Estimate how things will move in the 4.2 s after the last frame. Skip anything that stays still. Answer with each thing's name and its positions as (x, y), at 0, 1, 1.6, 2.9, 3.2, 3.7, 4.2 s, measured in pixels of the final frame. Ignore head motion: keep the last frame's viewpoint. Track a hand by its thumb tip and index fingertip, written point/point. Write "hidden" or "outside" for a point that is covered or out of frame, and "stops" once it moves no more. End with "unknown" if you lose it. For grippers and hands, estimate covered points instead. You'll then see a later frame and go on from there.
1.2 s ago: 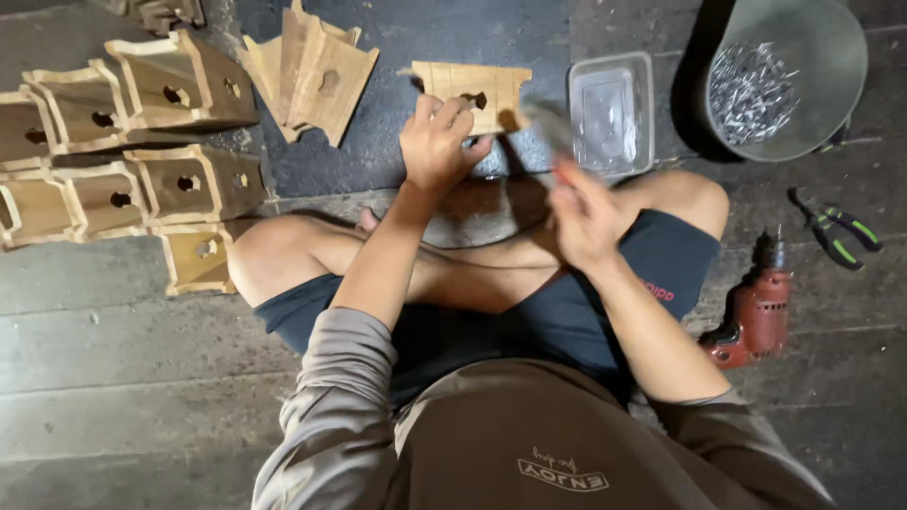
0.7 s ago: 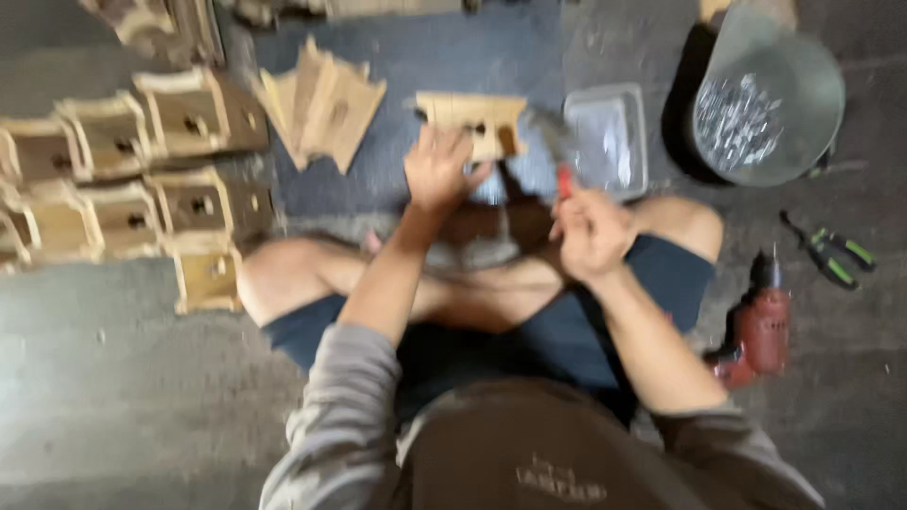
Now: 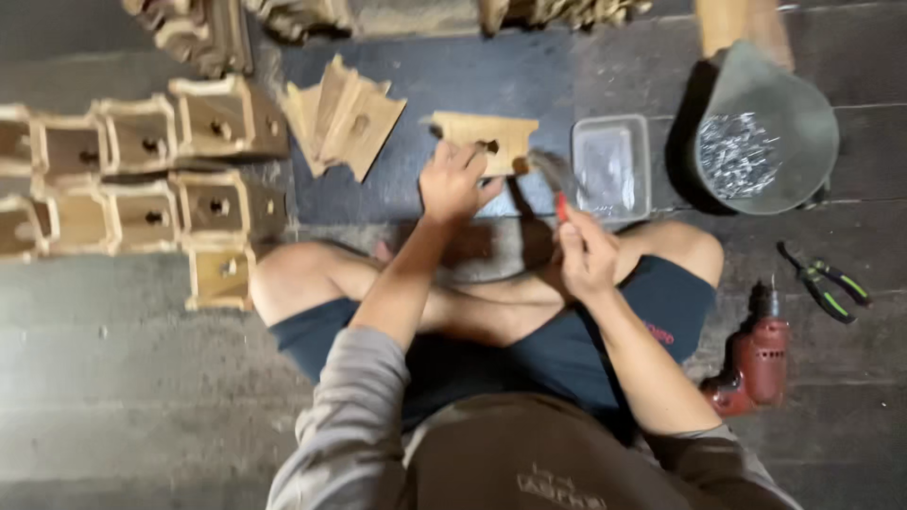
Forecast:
claw hammer with red and black handle: (561, 207) (548, 220) (507, 257) stops
wooden box assembly with keyhole cutout: (485, 144) (482, 152) (499, 112) (505, 150) stops
left hand: (507, 173)/(482, 161) (470, 184)/(465, 176) (504, 171)/(518, 92) (457, 134)/(458, 145) (457, 134)/(459, 148) (469, 131)/(455, 139) (469, 127)/(461, 140)
right hand: (567, 225)/(562, 207) (557, 250)/(551, 229) (593, 186)/(600, 169) (537, 179)/(536, 176) (518, 178)/(518, 179) (510, 181)/(508, 184) (522, 195)/(526, 195)

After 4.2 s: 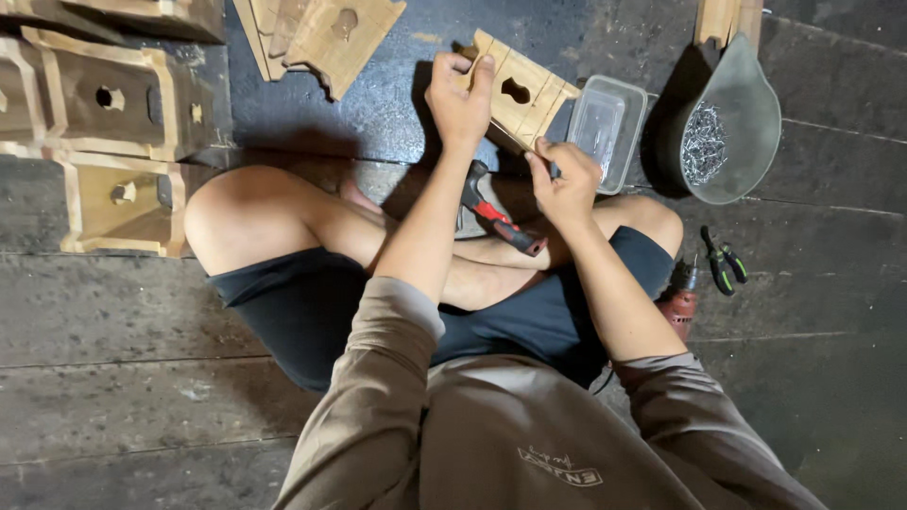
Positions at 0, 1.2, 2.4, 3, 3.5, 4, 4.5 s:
claw hammer with red and black handle: (495, 217) (495, 217) (586, 180) (611, 184) (564, 175) (597, 177) (571, 182)
right hand: (532, 152)/(536, 153) (526, 151)/(534, 156) (585, 205)/(577, 172) (606, 215)/(610, 178) (567, 199)/(572, 170) (597, 214)/(611, 184) (567, 204)/(568, 182)

